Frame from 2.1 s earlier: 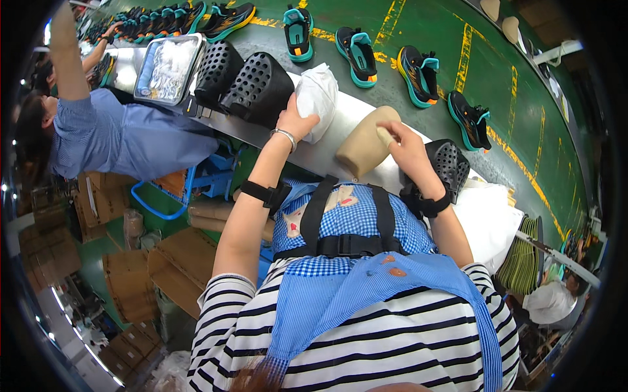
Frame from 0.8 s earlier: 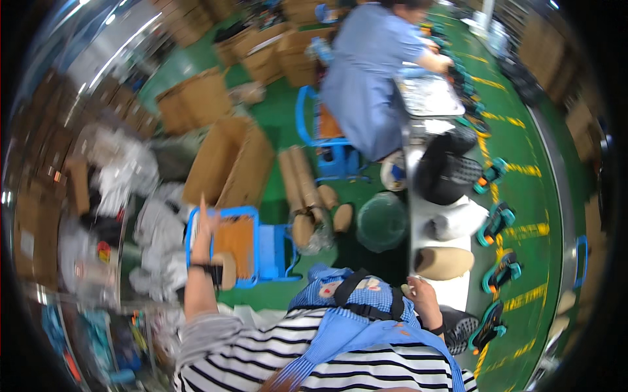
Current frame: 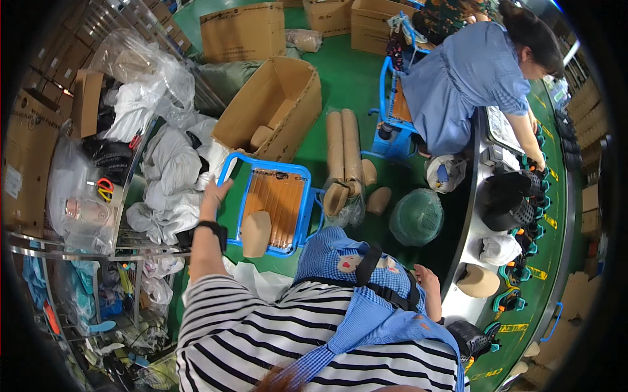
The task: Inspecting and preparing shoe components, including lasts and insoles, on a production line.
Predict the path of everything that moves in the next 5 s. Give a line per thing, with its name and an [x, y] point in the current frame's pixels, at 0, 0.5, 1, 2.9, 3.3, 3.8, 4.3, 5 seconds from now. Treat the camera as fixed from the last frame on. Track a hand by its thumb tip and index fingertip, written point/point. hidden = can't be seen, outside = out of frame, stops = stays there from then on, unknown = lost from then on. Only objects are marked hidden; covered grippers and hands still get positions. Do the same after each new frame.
stack of tan cardboard shoe forms: [256, 233] [257, 230] [268, 200] [445, 271] [442, 270] [358, 239] [276, 222] [258, 222]
left hand: [231, 182]/[211, 175] [271, 239]/[242, 227] [259, 203]/[275, 197] [404, 227]/[399, 204] [406, 236]/[398, 209] [318, 210]/[321, 202] [265, 204]/[252, 197] [249, 203]/[241, 185]
right hand: [413, 277]/[416, 265] [426, 267]/[420, 256] [416, 267]/[415, 255] [441, 239]/[424, 230] [426, 245]/[412, 237] [418, 251]/[407, 248] [429, 265]/[420, 264] [412, 291]/[407, 290]

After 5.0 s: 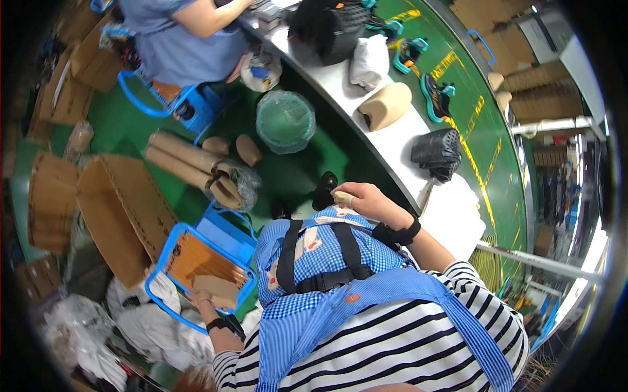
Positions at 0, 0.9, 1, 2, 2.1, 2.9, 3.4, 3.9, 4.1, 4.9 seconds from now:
white paper-wrapped shoe form: [369, 61] [369, 61] [369, 61] [369, 61] [369, 61] [369, 61] [369, 61] [369, 61] [423, 106] [402, 97]
black and teal sneaker: hidden hidden hidden [343, 28] [343, 28] [415, 62] [406, 34] stops
black and teal sneaker: hidden hidden hidden outside outside [447, 50] stops
black and teal sneaker: hidden [438, 45] [438, 45] [396, 19] [397, 22] [452, 70] stops
black and teal sneaker: hidden hidden hidden [406, 52] [405, 56] [444, 122] [450, 120] [445, 116] [442, 107] [437, 95]
black and teal sneaker: hidden hidden hidden hidden hidden [465, 127] [470, 123] [467, 122] [464, 119] [457, 111]
left hand: [198, 287]/[180, 288] [298, 17]/[297, 2] outside [320, 7]/[320, 8] [324, 7]/[323, 9] [428, 55]/[421, 58] outside [423, 57]/[431, 61] [433, 85]/[439, 90] [402, 103]/[401, 79]
right hand: [340, 196]/[336, 196] [488, 137]/[483, 126] [481, 129]/[476, 118] [390, 59]/[387, 43] [388, 60]/[385, 47] [448, 137]/[447, 127] [449, 135]/[447, 127] [444, 127]/[443, 123] [442, 120]/[440, 118] [436, 110]/[435, 107]

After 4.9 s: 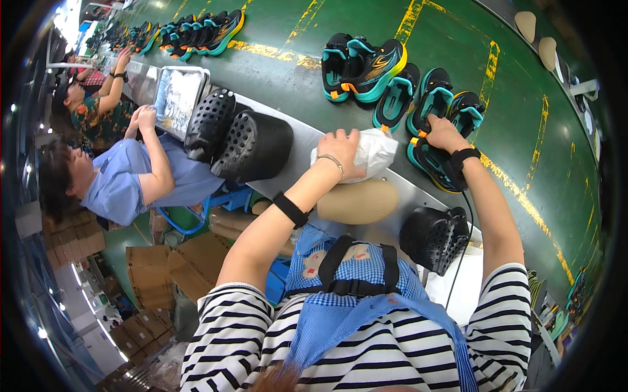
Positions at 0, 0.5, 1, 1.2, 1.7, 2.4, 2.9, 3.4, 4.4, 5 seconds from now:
white paper-wrapped shoe form: [368, 154] [333, 158] [337, 156] [339, 157] [330, 170] [330, 170] [330, 170] [330, 174] [335, 179] [343, 178]
black and teal sneaker: [337, 67] [337, 67] [337, 67] [337, 67] [337, 67] [338, 74] [434, 119] [421, 124] stops
black and teal sneaker: [376, 70] [376, 70] [376, 70] [376, 70] [376, 70] [377, 73] [462, 130] [451, 135] stops
black and teal sneaker: [431, 100] [453, 117] [438, 171] [438, 171] [438, 171] [439, 123] [497, 174] [493, 178] stops
black and teal sneaker: [463, 115] [484, 122] [457, 122] [460, 121] [470, 126] [473, 125] [516, 174] stops
black and teal sneaker: [435, 165] [435, 165] [454, 172] [461, 175] [476, 182] [508, 213] stops
left hand: [360, 175]/[354, 134] [342, 188]/[311, 150] [346, 185]/[317, 148] [345, 187]/[315, 151] [328, 110]/[323, 80] [370, 113]/[363, 104] [437, 171]/[445, 152] [324, 178]/[305, 153] [334, 184]/[316, 164] [329, 178]/[324, 167]
right hand: [429, 133]/[430, 123] [470, 152]/[466, 139] [456, 165]/[461, 149] [467, 178]/[470, 166] [483, 161]/[480, 150] [447, 165]/[446, 160] [485, 215]/[491, 202] [465, 228]/[471, 212] [325, 225]/[348, 197] [336, 220]/[366, 181]

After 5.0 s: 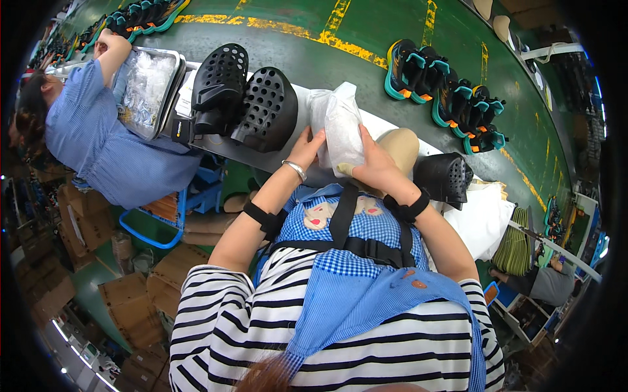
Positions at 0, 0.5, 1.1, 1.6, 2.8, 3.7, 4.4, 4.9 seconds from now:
stack of tan cardboard shoe forms: [398, 149] [398, 149] [398, 149] [398, 149] [398, 149] [398, 149] [398, 149] [413, 164]
white paper-wrapped shoe form: [342, 127] [369, 131] [383, 187] [351, 150] [364, 141] stops
black and teal sneaker: [401, 69] [401, 69] [401, 69] [401, 69] [401, 69] [398, 47] [416, 64] [416, 64]
black and teal sneaker: [429, 74] [429, 74] [429, 74] [429, 74] [429, 74] [424, 54] [435, 70] [435, 70]
black perforated plastic shoe insert: hidden hidden hidden hidden [485, 184] [436, 92] [444, 179] [471, 188]
left hand: [325, 132]/[310, 129] [338, 138]/[317, 109] [361, 140]/[357, 147] [340, 117]/[335, 109] [468, 139]/[459, 129] [402, 79]/[401, 73] [410, 175]/[404, 149] [399, 183]/[401, 150]
right hand: [347, 170]/[364, 126] [377, 180]/[389, 127] [407, 226]/[415, 179] [421, 221]/[427, 187] [482, 205]/[488, 203] [442, 104]/[454, 119] [440, 200]/[453, 201] [465, 202]/[475, 208]

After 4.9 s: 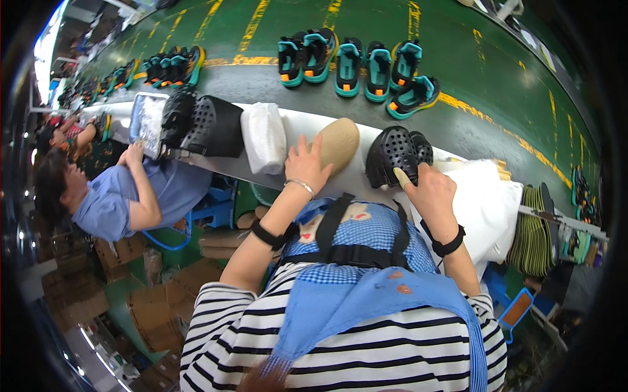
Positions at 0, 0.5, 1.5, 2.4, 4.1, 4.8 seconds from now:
stack of tan cardboard shoe forms: [334, 147] [329, 154] [372, 163] stops
black and teal sneaker: [348, 67] [348, 67] [373, 66] [369, 57] [365, 76] [355, 74]
black perforated plastic shoe insert: [397, 153] [392, 150] [420, 145] [378, 112] [370, 81] hidden
left hand: [328, 169]/[319, 136] [326, 137]/[318, 110] [393, 109]/[391, 91] [360, 62]/[377, 88] [378, 114]/[377, 114] [388, 151]/[388, 132]
right hand: [402, 174]/[422, 180] [417, 164]/[430, 170] [430, 155]/[445, 156] [386, 126]/[402, 129] [380, 89]/[388, 88] [424, 210]/[442, 211]

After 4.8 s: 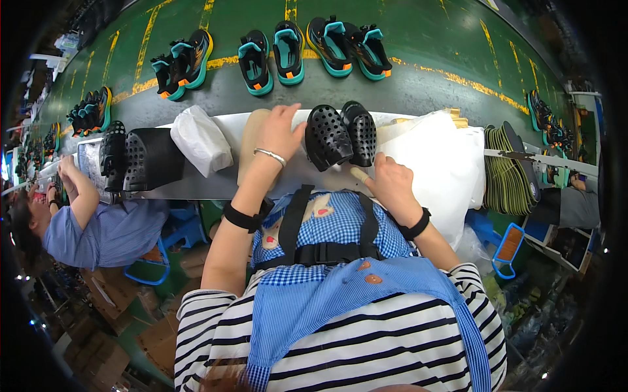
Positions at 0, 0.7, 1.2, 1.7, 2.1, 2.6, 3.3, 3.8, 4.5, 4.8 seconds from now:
black and teal sneaker: [289, 52] [289, 52] [289, 52] [286, 42] [281, 46] [281, 46] [268, 54] stops
black and teal sneaker: [330, 46] [330, 46] [330, 46] [330, 46] [330, 46] [330, 46] [330, 46] [330, 46] [304, 37] [302, 41]
black perforated plastic shoe insert: [329, 134] [344, 109] [291, 70] [300, 57] [285, 63] hidden hidden hidden hidden hidden
black perforated plastic shoe insert: hidden hidden [338, 140] [338, 140] [338, 140] [338, 140] [346, 135] [359, 128] [328, 56] [312, 53]
left hand: [301, 124]/[296, 104] [343, 106]/[348, 99] [283, 67]/[292, 68] [301, 84]/[300, 82] [303, 89]/[302, 84] [296, 93]/[294, 87] [307, 104]/[300, 88] [327, 106]/[314, 92] [314, 72]/[312, 62] [319, 82]/[318, 65]
right hand: [360, 173]/[381, 169] [360, 148]/[383, 139] [304, 87]/[322, 82] [299, 57]/[316, 57] [290, 61]/[300, 62] [289, 60]/[290, 61] [358, 169]/[380, 163] [371, 159]/[393, 154] [339, 61]/[363, 71] [313, 46]/[331, 49]

